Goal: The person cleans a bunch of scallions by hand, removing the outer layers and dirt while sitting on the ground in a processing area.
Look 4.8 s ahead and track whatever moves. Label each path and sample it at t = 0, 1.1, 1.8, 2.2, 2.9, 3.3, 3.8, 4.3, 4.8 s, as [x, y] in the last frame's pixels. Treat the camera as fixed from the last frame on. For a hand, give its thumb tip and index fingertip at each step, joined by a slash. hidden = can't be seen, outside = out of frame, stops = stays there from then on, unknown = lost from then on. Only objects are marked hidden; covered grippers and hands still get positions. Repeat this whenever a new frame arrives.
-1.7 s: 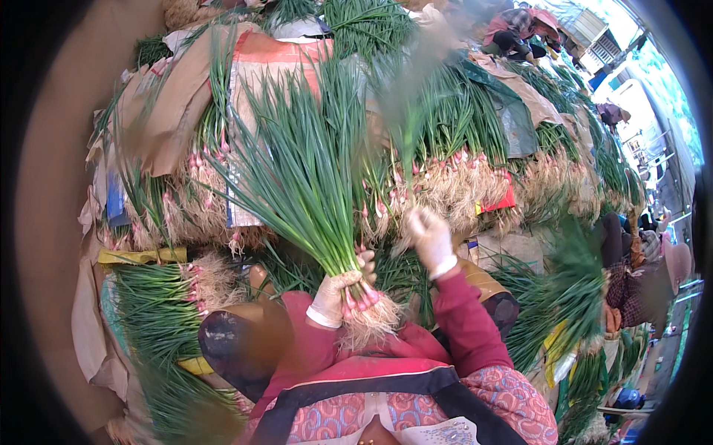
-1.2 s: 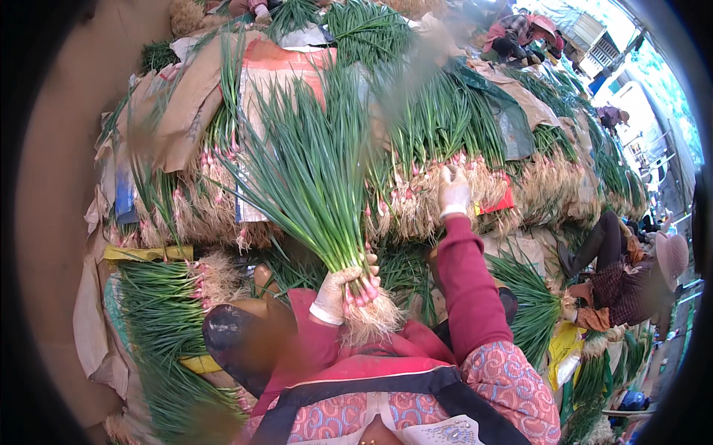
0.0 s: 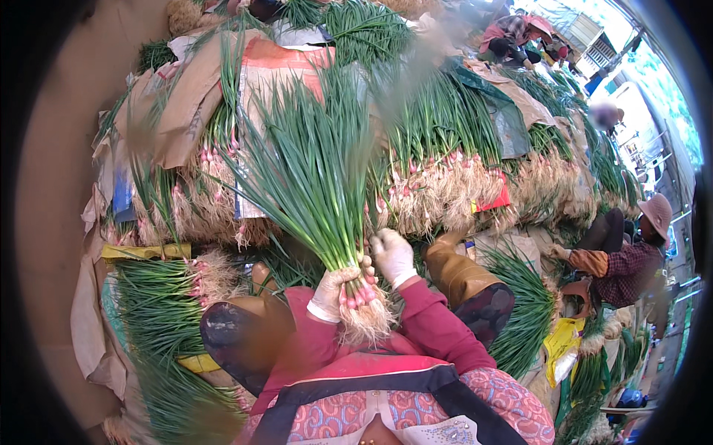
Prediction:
right hand: [369, 242]/[372, 247] [406, 190]/[400, 186] [376, 170]/[379, 149] [390, 175]/[391, 168] [442, 158]/[437, 163] [427, 162]/[432, 161] [411, 199]/[405, 196] [373, 245]/[374, 251] [385, 236]/[386, 246]

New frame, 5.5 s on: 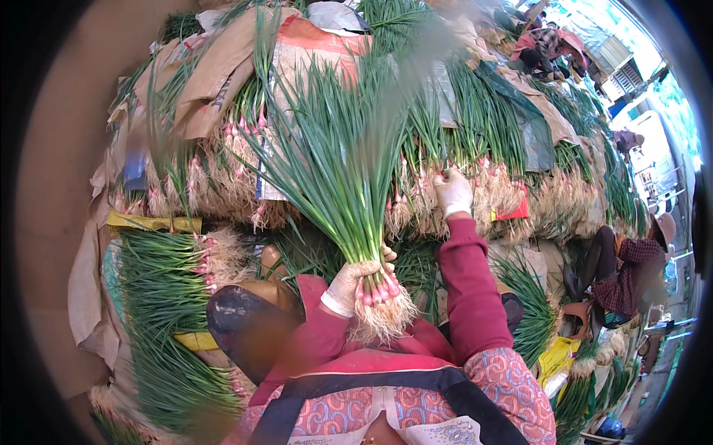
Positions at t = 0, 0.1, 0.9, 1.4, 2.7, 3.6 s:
left hand: [376, 265]/[386, 249] [376, 263]/[386, 244] [369, 268]/[385, 255] [371, 269]/[383, 255] [363, 264]/[371, 228] [365, 264]/[376, 233]
right hand: [438, 178]/[444, 177] [436, 194]/[439, 190] [393, 229]/[379, 237] [402, 214]/[400, 227] [445, 182]/[447, 174] [432, 185]/[430, 187]

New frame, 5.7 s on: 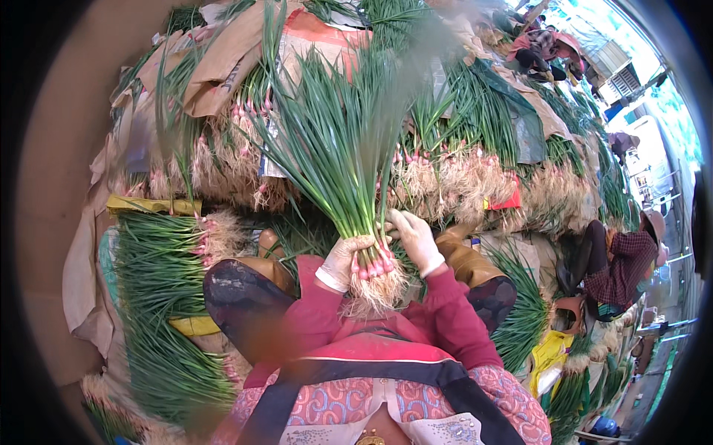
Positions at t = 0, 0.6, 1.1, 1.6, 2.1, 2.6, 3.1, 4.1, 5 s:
single scallion: hidden hidden hidden hidden hidden [428, 131] [411, 188] [409, 185] hidden
right hand: [393, 218]/[390, 222] [394, 208]/[393, 219] [390, 213]/[386, 208] [383, 225]/[378, 228] [412, 188]/[416, 177] [429, 164]/[428, 160] [399, 233]/[394, 230] [472, 207]/[462, 206] [388, 222]/[389, 227]

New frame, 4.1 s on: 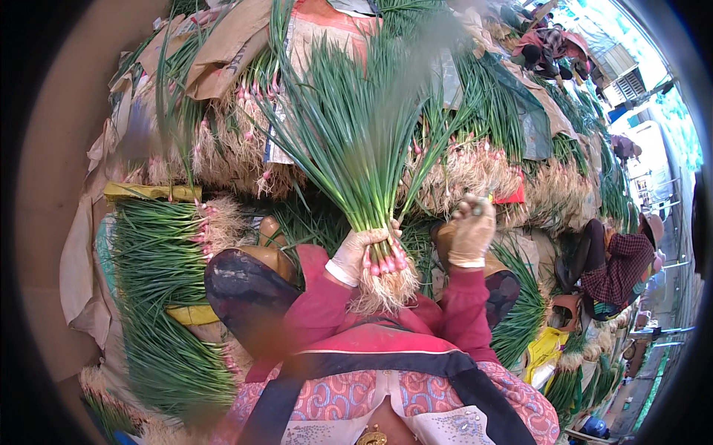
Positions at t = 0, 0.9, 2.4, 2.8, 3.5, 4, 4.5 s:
single scallion: hidden hidden hidden hidden [435, 123] [417, 162] [405, 184]
left hand: [383, 233]/[394, 223] [380, 233]/[390, 232] [380, 233]/[392, 251] [387, 233]/[402, 231] [380, 230]/[385, 207] [385, 231]/[394, 218] [384, 237]/[392, 229]
right hand: [480, 201]/[470, 199] [396, 212]/[396, 217] [399, 210]/[395, 221] [415, 219]/[419, 209] [440, 144]/[440, 149] [412, 195]/[404, 203] [408, 197]/[403, 210]

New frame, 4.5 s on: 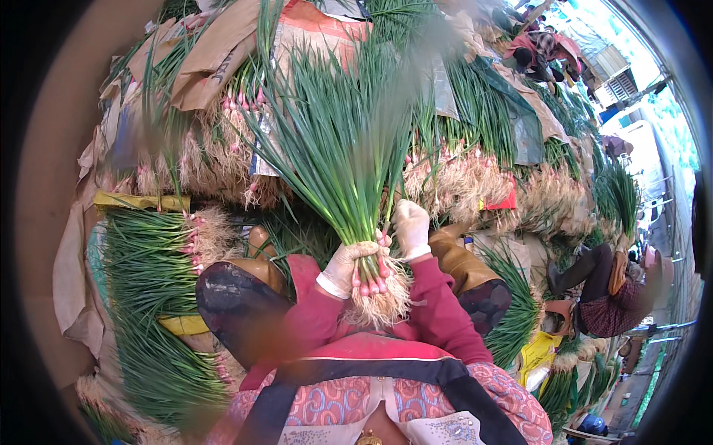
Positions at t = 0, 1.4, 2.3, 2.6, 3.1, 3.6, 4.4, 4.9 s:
single scallion: hidden hidden [428, 148] [427, 148] [409, 185] hidden hidden hidden
right hand: [395, 207]/[390, 220] [439, 152]/[451, 163] [465, 190]/[467, 197] [415, 182]/[422, 187] [407, 235]/[402, 236] [383, 206]/[371, 215] [389, 220]/[391, 223] [422, 198]/[420, 202]

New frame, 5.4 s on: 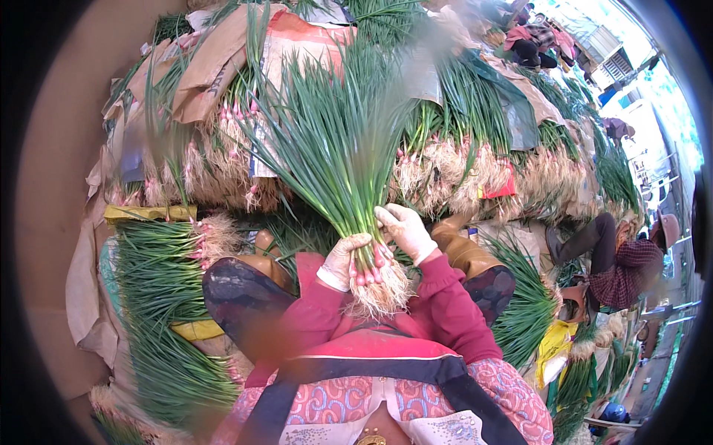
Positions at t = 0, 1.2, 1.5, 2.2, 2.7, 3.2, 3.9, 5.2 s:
single scallion: hidden [427, 131] [437, 147] [386, 179] hidden hidden hidden hidden
left hand: [367, 229]/[381, 222] [361, 238]/[381, 218] [364, 237]/[384, 217] [365, 236]/[384, 225] [365, 241]/[380, 231] [351, 233]/[368, 211] [362, 233]/[381, 222] [366, 242]/[378, 234]
right hand: [383, 211]/[382, 223] [420, 154]/[425, 161] [439, 178]/[438, 177] [390, 204]/[386, 209] [405, 206]/[394, 210] [412, 179]/[412, 182] [393, 239]/[383, 235] [377, 208]/[374, 206]

